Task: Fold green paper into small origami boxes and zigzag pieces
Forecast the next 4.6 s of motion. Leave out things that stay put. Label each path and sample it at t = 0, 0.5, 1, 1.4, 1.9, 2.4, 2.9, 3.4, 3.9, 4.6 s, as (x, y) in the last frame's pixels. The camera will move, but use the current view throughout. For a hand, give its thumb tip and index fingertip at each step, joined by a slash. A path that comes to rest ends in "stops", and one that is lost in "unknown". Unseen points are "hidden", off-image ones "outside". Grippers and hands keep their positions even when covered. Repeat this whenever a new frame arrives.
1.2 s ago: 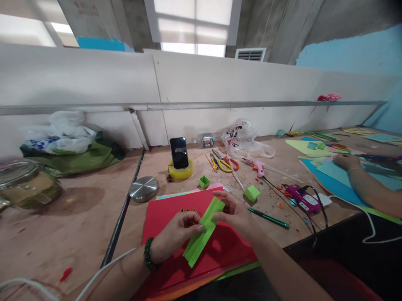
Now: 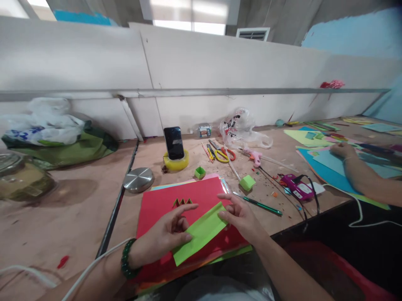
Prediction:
light green paper strip: (200, 233) (199, 231) (204, 240) (198, 239) (191, 232) (189, 223) (189, 223) (189, 225) (190, 227) (190, 228)
left hand: (195, 235)/(197, 208) (178, 225)/(186, 219) (190, 243)/(198, 238) (189, 236)/(197, 238) (184, 242)/(196, 239) (180, 241)/(187, 236) (178, 244)/(188, 238) (176, 240)/(186, 236) (180, 234)/(186, 217) (181, 223)/(180, 223)
right hand: (217, 212)/(216, 199) (220, 225)/(212, 208) (221, 270)/(206, 229) (211, 279)/(196, 246) (197, 243)/(188, 247) (198, 227)/(201, 233) (200, 231)/(194, 237) (197, 225)/(199, 231) stops

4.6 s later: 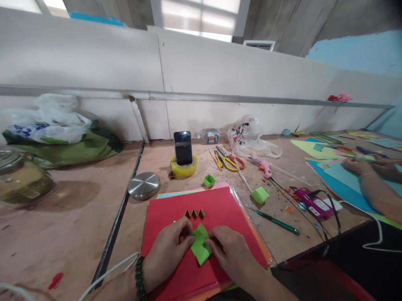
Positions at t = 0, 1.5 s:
light green paper strip: (201, 244) (208, 250)
left hand: (191, 238)/(190, 238) (200, 244)/(198, 258)

